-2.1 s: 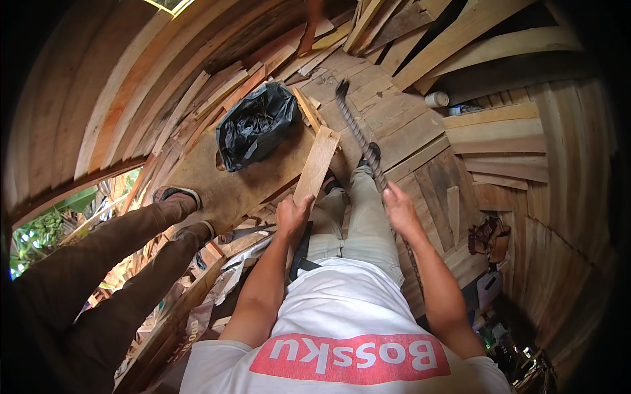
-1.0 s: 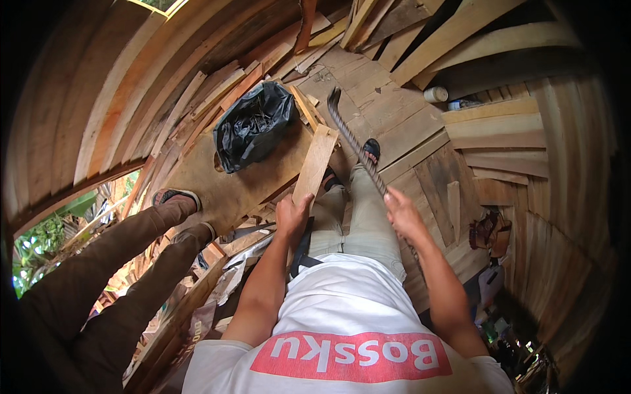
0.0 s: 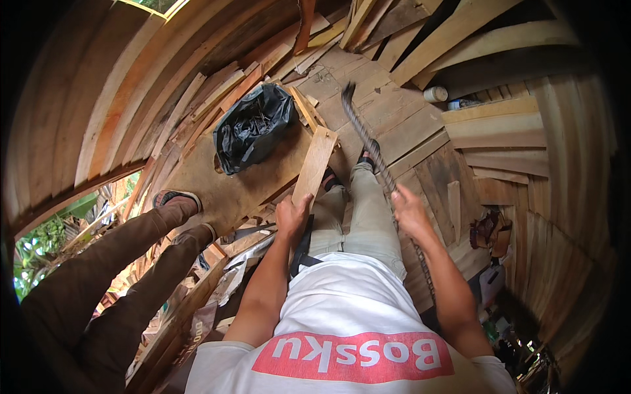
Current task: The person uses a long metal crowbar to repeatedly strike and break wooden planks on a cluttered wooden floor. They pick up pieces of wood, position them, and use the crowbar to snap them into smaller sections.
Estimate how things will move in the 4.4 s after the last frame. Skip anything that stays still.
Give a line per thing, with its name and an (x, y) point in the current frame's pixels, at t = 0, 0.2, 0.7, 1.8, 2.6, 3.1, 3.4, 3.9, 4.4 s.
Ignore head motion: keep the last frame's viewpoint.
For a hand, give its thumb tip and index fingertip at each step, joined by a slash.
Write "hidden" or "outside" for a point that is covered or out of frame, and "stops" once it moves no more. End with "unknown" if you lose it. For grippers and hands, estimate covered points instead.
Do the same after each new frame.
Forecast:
ribbed steel crowbar: (388, 179) (396, 170) (394, 172) (389, 166) (378, 193) (374, 192) (373, 170) (369, 160) (363, 173)
right hand: (394, 194)/(395, 187) (400, 185)/(402, 170) (397, 186)/(402, 169) (389, 181)/(395, 160) (383, 207)/(388, 190) (377, 201)/(383, 185) (374, 186)/(380, 165) (373, 178)/(378, 159) (371, 187)/(376, 174)

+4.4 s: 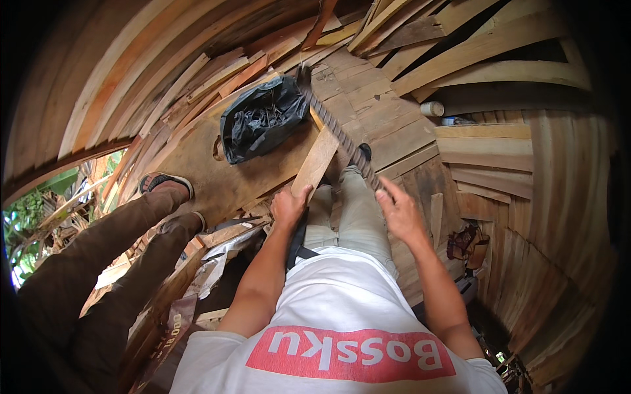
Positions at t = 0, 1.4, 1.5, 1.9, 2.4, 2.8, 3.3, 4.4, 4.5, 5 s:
ribbed steel crowbar: (372, 177) (399, 166) (382, 185) (396, 176) (390, 177) (411, 156) (397, 154) (390, 203) (388, 209) (395, 202)
long pale wooden plank: (303, 183) (304, 182) (302, 181) (302, 182) (302, 182) (301, 183) (303, 182) (292, 190) (294, 191) (299, 185)
left hand: (309, 188)/(293, 192) (309, 186)/(292, 189) (309, 185)/(291, 189) (308, 185)/(291, 190) (308, 185)/(290, 190) (308, 184)/(289, 190) (307, 184)/(289, 190) (279, 174)/(300, 198) (283, 177)/(302, 198) (309, 195)/(286, 182)
right hand: (380, 192)/(383, 179) (401, 176)/(399, 170) (388, 191)/(387, 185) (400, 185)/(399, 177) (397, 180)/(401, 165) (413, 169)/(414, 159) (402, 163)/(401, 157) (394, 218)/(394, 210) (391, 223)/(393, 214) (394, 216)/(400, 202)

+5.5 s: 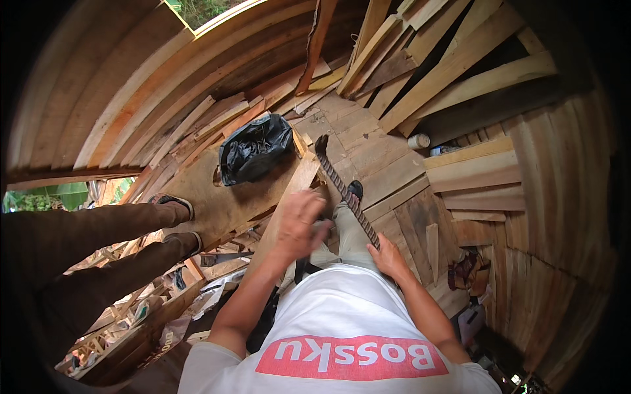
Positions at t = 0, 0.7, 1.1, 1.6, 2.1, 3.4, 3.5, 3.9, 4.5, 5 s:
ribbed steel crowbar: (368, 230) (462, 217) (487, 181) (395, 180) (387, 207) (397, 202) (397, 208) (397, 213) (389, 209) (397, 198)
long pale wooden plank: (273, 227) (273, 227) (273, 227) (273, 227) (264, 248) stops
left hand: (327, 225)/(322, 200) (376, 224)/(370, 219) (431, 217)/(425, 213) (345, 216)/(326, 198) (288, 240)/(266, 227) (276, 242)/(260, 229) stops
right hand: (369, 246)/(376, 237) (434, 239)/(447, 231) (490, 198)/(469, 173) (401, 185)/(397, 195) (393, 213)/(391, 219) (408, 210)/(406, 201) (404, 214)/(403, 205) (404, 221)/(404, 213) (396, 220)/(391, 209) (405, 212)/(399, 197)

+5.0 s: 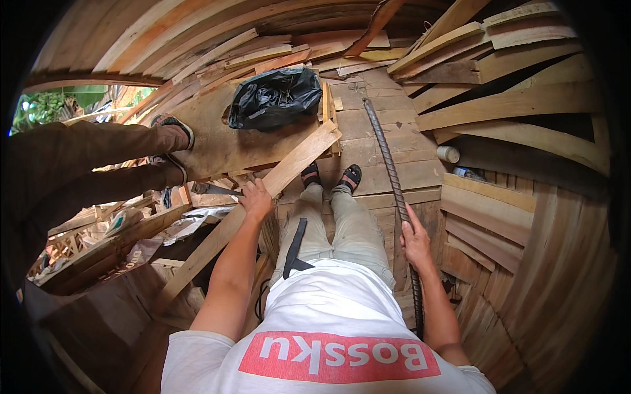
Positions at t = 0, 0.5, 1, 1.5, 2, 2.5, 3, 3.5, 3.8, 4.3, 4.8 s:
ribbed steel crowbar: (401, 207) (397, 212) (393, 208) (388, 211) (398, 207) (378, 219) (381, 217) (368, 226) (392, 216) (383, 226) (391, 224)
long pale wooden plank: (253, 201) (253, 201) (254, 198) (253, 200) (253, 200) (253, 199) (253, 198) (252, 201) (251, 200) (253, 191) (252, 184)
left hand: (266, 199)/(257, 182) (266, 203)/(255, 182) (266, 195)/(255, 179) (267, 201)/(253, 181) (267, 201)/(255, 182) (265, 202)/(253, 183) (266, 202)/(253, 182) (264, 203)/(251, 184) (264, 201)/(250, 183) (255, 202)/(254, 186) (241, 189)/(242, 185)
right hand: (402, 226)/(404, 207) (396, 228)/(400, 209) (394, 222)/(399, 203) (390, 226)/(396, 205) (397, 219)/(400, 202) (384, 233)/(386, 215) (385, 231)/(390, 214) (377, 239)/(382, 220) (394, 230)/(397, 212) (386, 243)/(391, 226) (390, 237)/(396, 229)

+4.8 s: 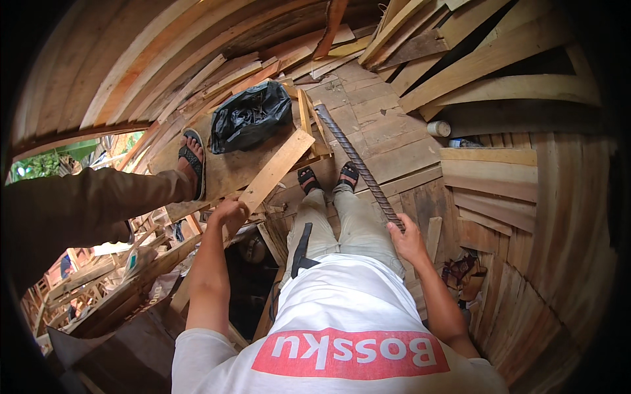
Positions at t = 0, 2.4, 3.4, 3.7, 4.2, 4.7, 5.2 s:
ribbed steel crowbar: (388, 212) (377, 201) (304, 308) (334, 338) (327, 307) outside (334, 324)
long pale wooden plank: (246, 202) outside (272, 323) (290, 314) (289, 343) (299, 353) (311, 344)
right hand: (389, 225)/(395, 216) (378, 220)/(387, 223) (375, 311)/(356, 300) (423, 326)/(395, 332) (417, 313)/(417, 293) (430, 348)/(417, 331) (428, 316)/(432, 291)

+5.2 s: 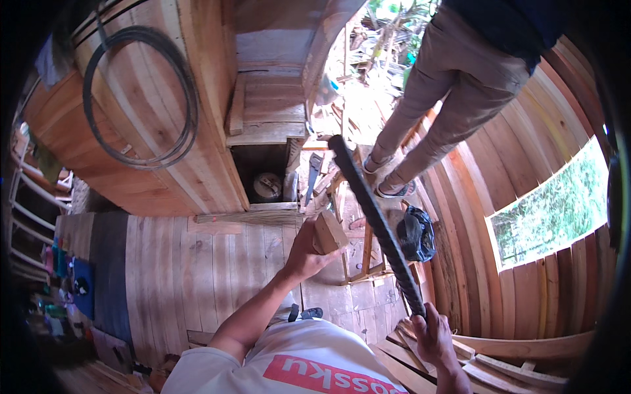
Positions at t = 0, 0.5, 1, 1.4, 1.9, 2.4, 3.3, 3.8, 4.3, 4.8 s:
ribbed steel crowbar: (396, 261) (403, 265) (395, 282) (398, 280) (403, 282) (390, 285) (372, 275) (375, 262) (393, 280) (396, 298)
long pale wooden plank: (328, 232) (355, 269) (326, 223) (331, 216) (337, 215) (333, 214) (323, 190) (330, 192) (341, 211) (351, 230)
left hand: (345, 252)/(327, 221) (354, 278)/(346, 248) (342, 241)/(327, 212) (345, 237)/(334, 206) (347, 237)/(339, 205) (331, 238)/(334, 206) (316, 219)/(337, 191) (334, 215)/(328, 184) (347, 233)/(340, 196) (354, 248)/(351, 212)
right hand: (412, 317)/(419, 318) (419, 310)/(428, 311) (415, 333)/(423, 332) (411, 336)/(422, 328) (411, 334)/(419, 332) (397, 328)/(407, 322) (379, 306)/(390, 302) (377, 303)/(386, 297) (409, 323)/(414, 323) (408, 340)/(412, 340)

